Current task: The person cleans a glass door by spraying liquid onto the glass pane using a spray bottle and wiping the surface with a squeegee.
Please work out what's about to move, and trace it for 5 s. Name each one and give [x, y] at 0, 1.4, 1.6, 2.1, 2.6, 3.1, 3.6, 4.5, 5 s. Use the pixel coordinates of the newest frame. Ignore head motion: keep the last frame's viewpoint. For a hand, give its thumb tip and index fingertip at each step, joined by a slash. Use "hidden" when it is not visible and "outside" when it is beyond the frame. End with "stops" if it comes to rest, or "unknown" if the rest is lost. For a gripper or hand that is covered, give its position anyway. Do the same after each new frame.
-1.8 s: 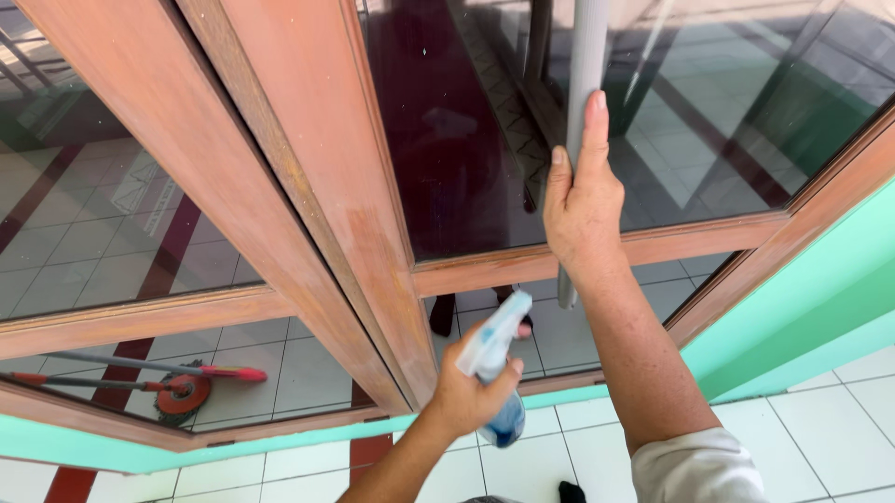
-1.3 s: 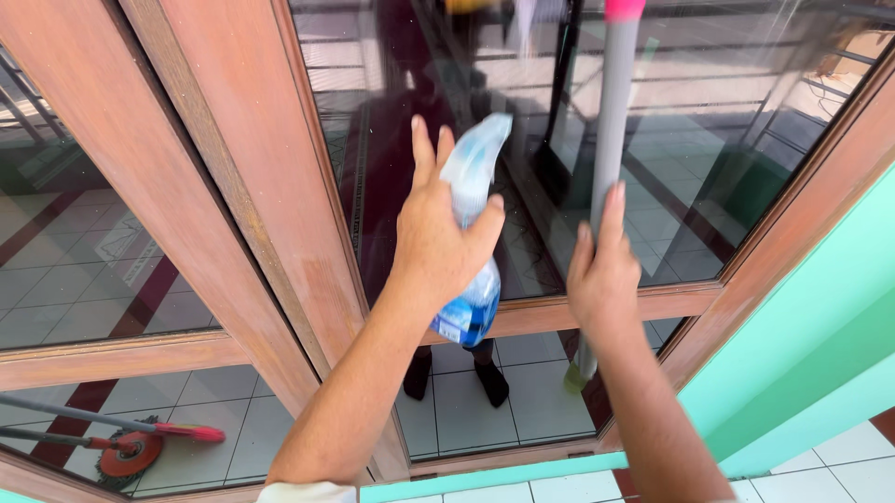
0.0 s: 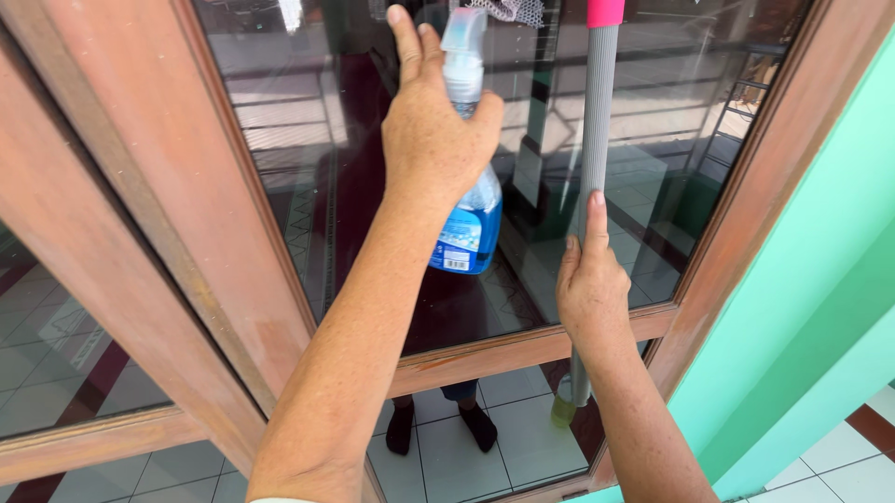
blue spray bottle: [467, 154] [696, 203] [693, 194] [589, 182] [516, 179] [470, 179] [481, 205] [579, 332] [578, 410]
pink squeegee with gray handle: [598, 119] [774, 72] [797, 26] [669, 67] outside outside [581, 42] [577, 11] [578, 159]
left hand: [489, 93]/[422, 26] [728, 163]/[675, 91] [728, 151]/[677, 76] [629, 123]/[610, 99] [553, 121]/[545, 98] [501, 129]/[496, 107] [509, 158]/[505, 137] [603, 301]/[598, 262] [600, 389]/[599, 347]
right hand: [573, 231]/[610, 178] [732, 188]/[784, 133] [746, 128]/[812, 62] [634, 190]/[685, 127] [557, 88]/[613, 6] [533, 67]/outside [550, 177]/[585, 110] [565, 58]/outside [561, 264]/[588, 214]

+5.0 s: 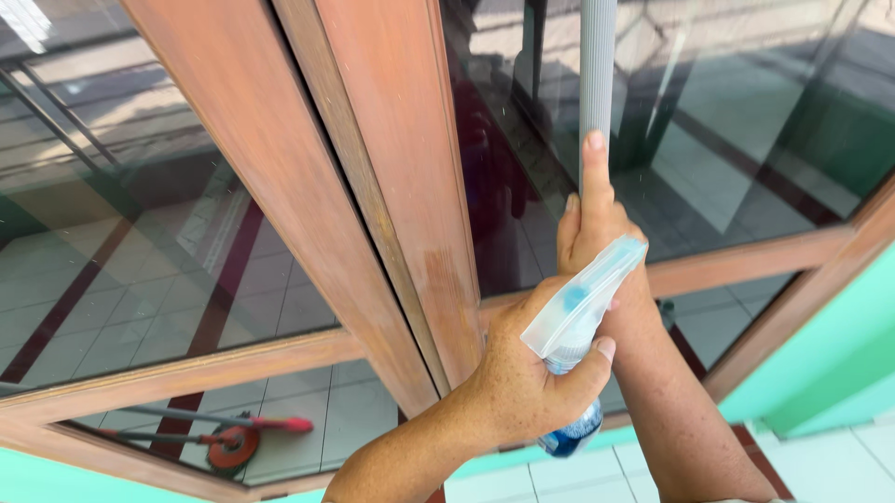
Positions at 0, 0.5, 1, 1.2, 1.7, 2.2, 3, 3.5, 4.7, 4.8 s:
blue spray bottle: [573, 370] [593, 431] [595, 454] [594, 454] [596, 433] [573, 418] [537, 459] [551, 470] [598, 475] [600, 478]
pink squeegee with gray handle: [597, 70] [599, 292] [619, 310] [669, 193] [680, 266] [696, 279] [680, 338] [765, 262] [750, 117] [708, 210]
left hand: [601, 348]/[604, 301] [616, 436]/[616, 374] [618, 461]/[621, 405] [619, 458]/[620, 403] [618, 431]/[616, 383] [593, 411]/[586, 367] [554, 455]/[549, 414] [568, 463]/[560, 420] [614, 471]/[602, 427] [616, 473]/[605, 428]
right hand: [575, 203]/[607, 140] [587, 408]/[592, 396] [599, 423]/[622, 384] [634, 316]/[669, 276] [656, 375]/[683, 343] [664, 380]/[694, 349] [663, 429]/[686, 400] [742, 304]/[782, 274] [702, 253]/[745, 208] [678, 319]/[711, 282]

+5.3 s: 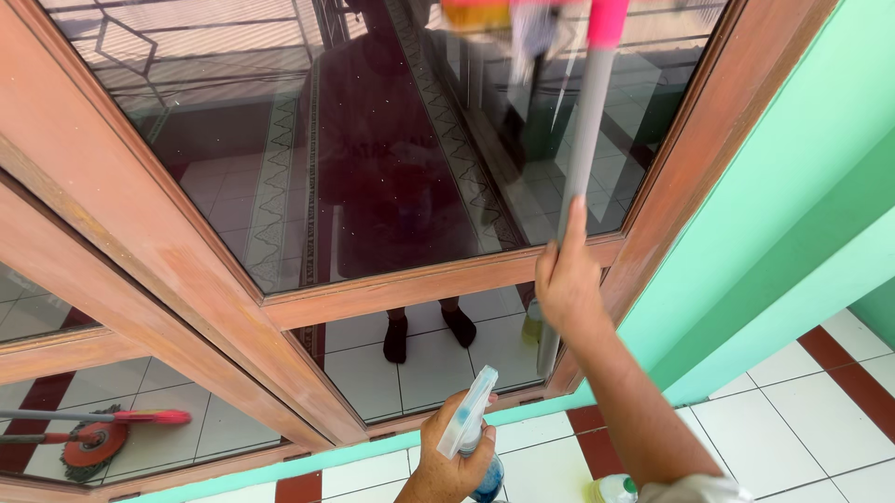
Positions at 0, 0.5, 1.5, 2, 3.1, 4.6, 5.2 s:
blue spray bottle: [473, 436] [501, 441] [509, 427] [473, 434] [448, 446] [410, 467] [426, 466]
pink squeegee with gray handle: [587, 126] [572, 121] [613, 39] [542, 75] [509, 65] [525, 238] [534, 317]
left hand: [488, 433]/[484, 388] [514, 434]/[522, 390] [524, 434]/[532, 393] [487, 442]/[492, 394] [465, 449]/[473, 406] [429, 470]/[439, 431] [436, 471]/[446, 438]
right hand: [551, 250]/[584, 205] [542, 250]/[581, 191] [574, 238]/[608, 181] [519, 258]/[547, 210] [484, 231]/[511, 183] [518, 355]/[531, 326] [534, 465]/[550, 434]

